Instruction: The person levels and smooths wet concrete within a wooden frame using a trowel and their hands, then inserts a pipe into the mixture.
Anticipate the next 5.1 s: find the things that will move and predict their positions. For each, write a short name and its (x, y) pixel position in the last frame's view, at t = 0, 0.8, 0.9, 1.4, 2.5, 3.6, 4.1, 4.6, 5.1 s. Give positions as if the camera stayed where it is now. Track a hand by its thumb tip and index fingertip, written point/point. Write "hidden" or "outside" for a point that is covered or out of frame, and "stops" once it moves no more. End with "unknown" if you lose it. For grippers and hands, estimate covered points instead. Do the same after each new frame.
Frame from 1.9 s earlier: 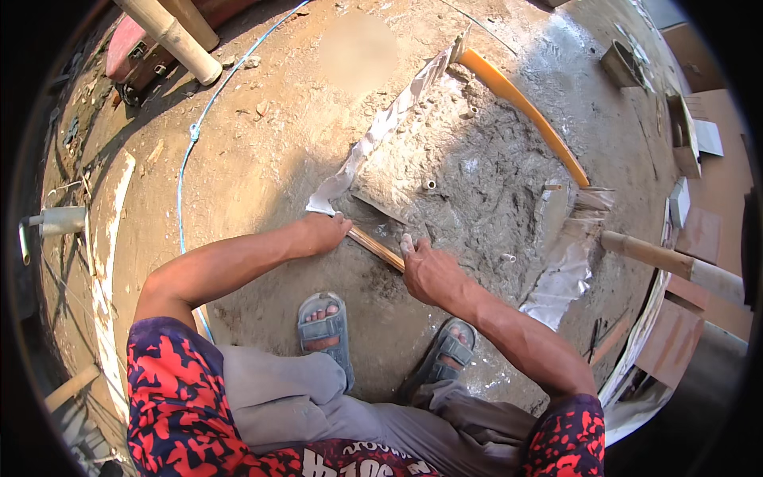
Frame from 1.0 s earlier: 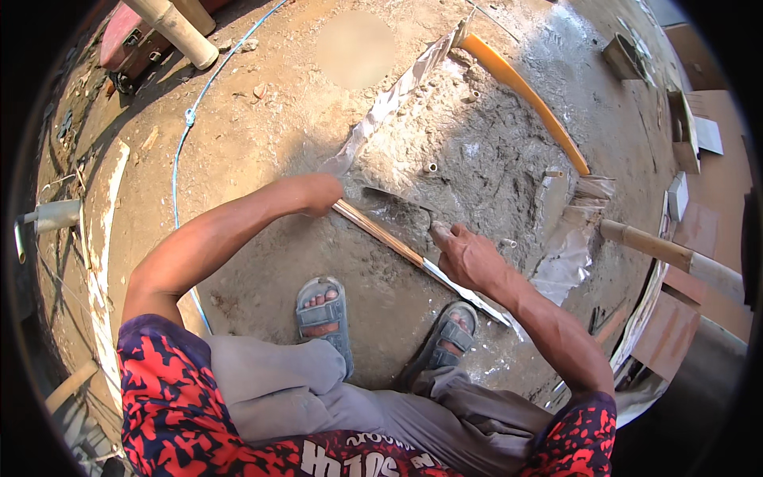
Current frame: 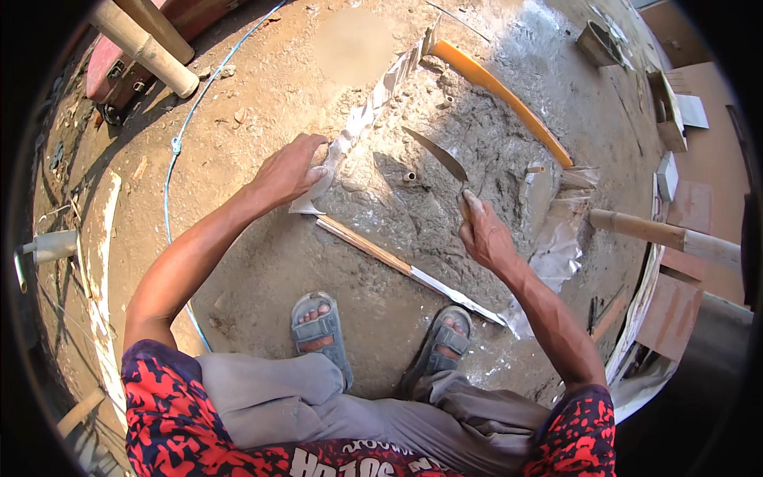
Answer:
metal trowel with wooden handle: (452, 166) (493, 89) (498, 99) (501, 186) (464, 233) (468, 267) (524, 291) (523, 283) (538, 227)
left hand: (323, 172)/(324, 142) (338, 351)/(355, 321) (331, 398)/(336, 358) (361, 411)/(347, 365) (365, 431)/(379, 385) (353, 435)/(368, 388) (331, 438)/(355, 388) (351, 422)/(374, 383) (355, 398)/(368, 357)
right hand: (465, 225)/(467, 194) (520, 120)/(518, 116) (522, 125)/(518, 121) (511, 225)/(511, 216) (487, 276)/(485, 256) (512, 299)/(500, 283) (558, 307)/(548, 303) (558, 320)/(554, 315) (535, 252)/(527, 250)

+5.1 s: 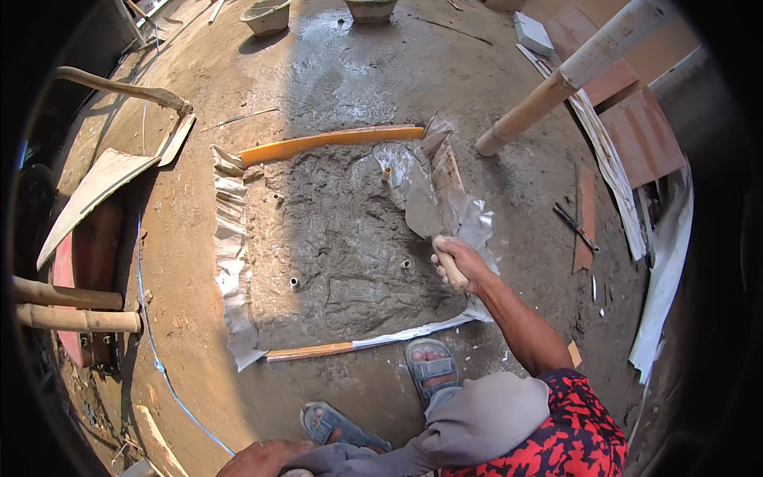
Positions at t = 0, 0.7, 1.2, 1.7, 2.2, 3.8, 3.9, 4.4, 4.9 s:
metal trowel with wooden handle: (426, 222) (437, 250) (421, 183) (423, 170) (425, 160) (425, 172) (426, 170) (429, 168) (431, 165)
left hand: outside/(303, 450) (288, 454)/(292, 424) (287, 457)/(288, 428) (292, 457)/(292, 427) (298, 456)/(294, 426) (431, 135)/(431, 134) (434, 141)/(436, 138) (419, 140)/(424, 141) (420, 140)/(421, 138)
right hand: (440, 245)/(435, 248) (445, 260)/(438, 263) (436, 200)/(430, 207) (436, 181)/(428, 188) (436, 177)/(429, 182) (434, 185)/(427, 188) (437, 187)/(430, 189) (441, 185)/(435, 185) (447, 179)/(438, 182)

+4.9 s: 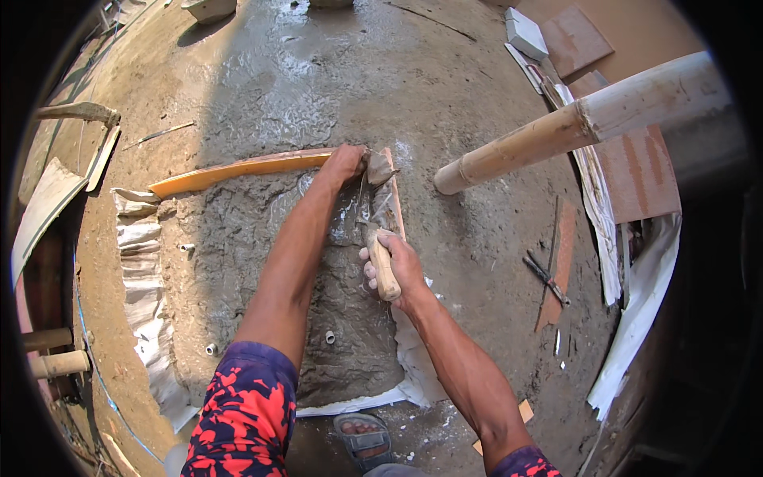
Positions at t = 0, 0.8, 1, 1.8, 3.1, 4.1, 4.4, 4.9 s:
metal trowel with wooden handle: (364, 215) (369, 209) (362, 209) (362, 207) (364, 199) (363, 195) (361, 217) (385, 223)
left hand: (362, 163)/(363, 160) (368, 159)/(369, 163) (360, 160)/(359, 159) (354, 148)/(359, 148) (345, 156)/(345, 157) (230, 407)/(228, 390) (257, 457)/(257, 440) outside/(281, 468)
right hand: (383, 236)/(372, 237) (382, 234)/(375, 232) (376, 233)/(371, 230) (376, 230)/(373, 228) (385, 216)/(379, 217) (379, 206)/(377, 205) (376, 235)/(378, 228) (388, 303)/(409, 269)

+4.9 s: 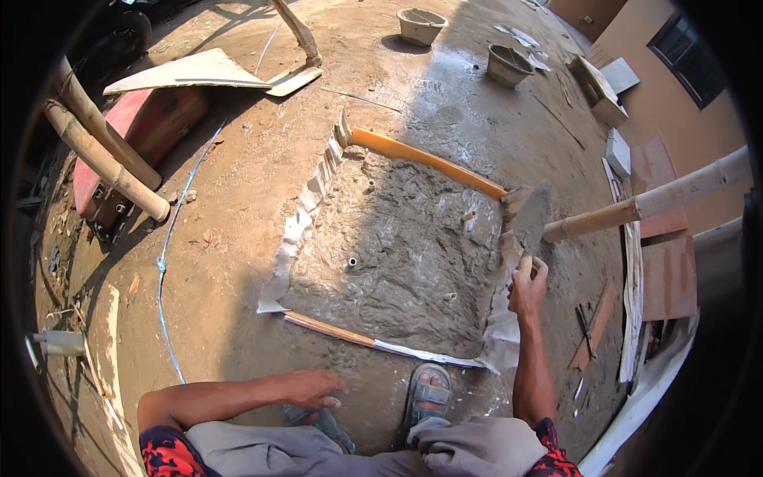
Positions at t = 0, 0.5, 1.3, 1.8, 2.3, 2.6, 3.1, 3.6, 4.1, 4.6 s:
metal trowel with wooden handle: (532, 224) (400, 154) (386, 144) (379, 141) (377, 148) (366, 157) (357, 153) (349, 152) (356, 153) (363, 157)
left hand: (339, 406)/(345, 392) (328, 410)/(331, 392) (333, 133)/(331, 125) (331, 137)/(344, 128) (341, 130)/(347, 121) (350, 126)/(353, 117) (350, 131)/(355, 120) (325, 132)/(325, 134) (329, 132)/(330, 133) (333, 128)/(329, 133)
right hand: (517, 270)/(531, 258) (436, 188)/(430, 178) (407, 173)/(404, 170) (395, 156)/(399, 161) (401, 176)/(398, 173) (393, 167)/(385, 175) (369, 164)/(361, 166) (375, 160)/(364, 162) (383, 163)/(370, 163) (392, 164)/(381, 165)

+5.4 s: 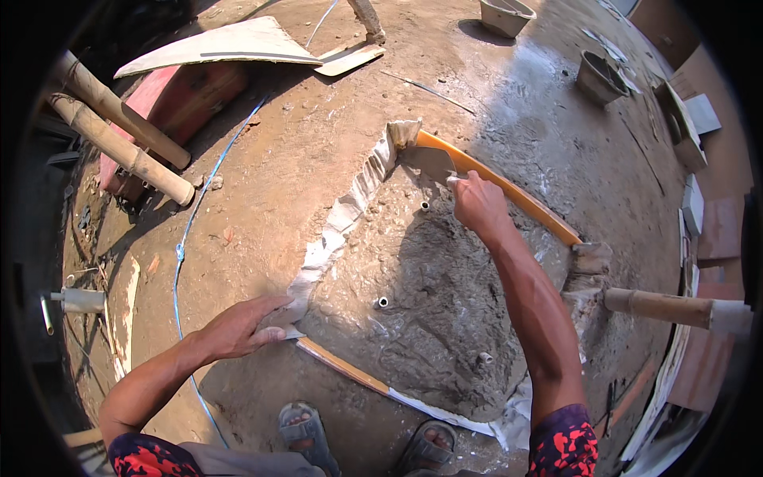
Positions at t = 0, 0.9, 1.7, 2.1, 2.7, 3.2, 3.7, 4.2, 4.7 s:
metal trowel with wooden handle: (436, 166) (457, 248) (351, 241) (324, 305) (507, 224) (492, 240) (518, 238) (490, 209) (497, 214)
left hand: (286, 339)/(289, 299) (292, 366)/(283, 354) (310, 310)/(316, 285) (312, 309)/(314, 273) (309, 409)/(332, 381) outside outside outside outside
right hand: (462, 193)/(462, 194) (486, 311)/(492, 281) (381, 264)/(374, 269) (356, 335)/(353, 332) (528, 255)/(533, 259) (502, 258)/(506, 259) (529, 274)/(533, 267) (496, 239)/(495, 238) (524, 235)/(523, 235)

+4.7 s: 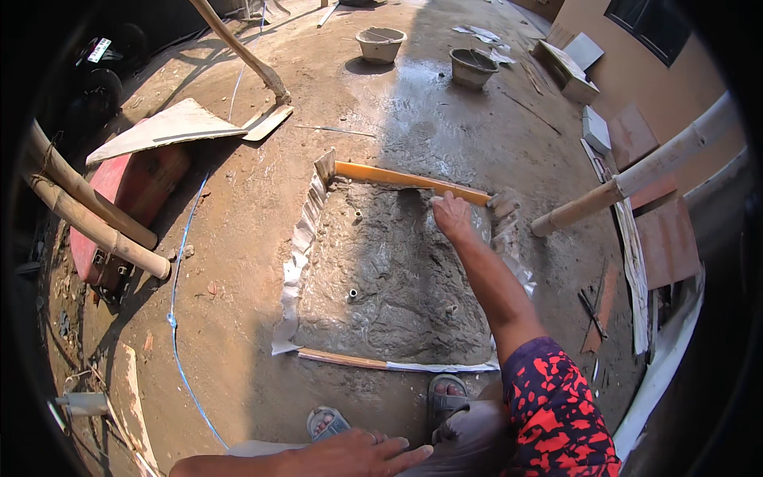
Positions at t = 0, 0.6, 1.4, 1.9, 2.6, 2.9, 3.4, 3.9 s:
metal trowel with wooden handle: (414, 200) (424, 201) (414, 234) (401, 253) (406, 262) (411, 258) (415, 255) (421, 254)
left hand: outside/(430, 450) outside/(445, 446) outside/(445, 459) outside/(438, 453) outside/(441, 449) outside/(440, 453) outside/(440, 453) outside/(447, 452)
right hand: (439, 207)/(440, 208) (457, 209)/(449, 210) (443, 229)/(442, 224) (422, 244)/(423, 239) (424, 250)/(423, 248) (427, 247)/(428, 245) (437, 243)/(437, 238) (443, 236)/(440, 234)

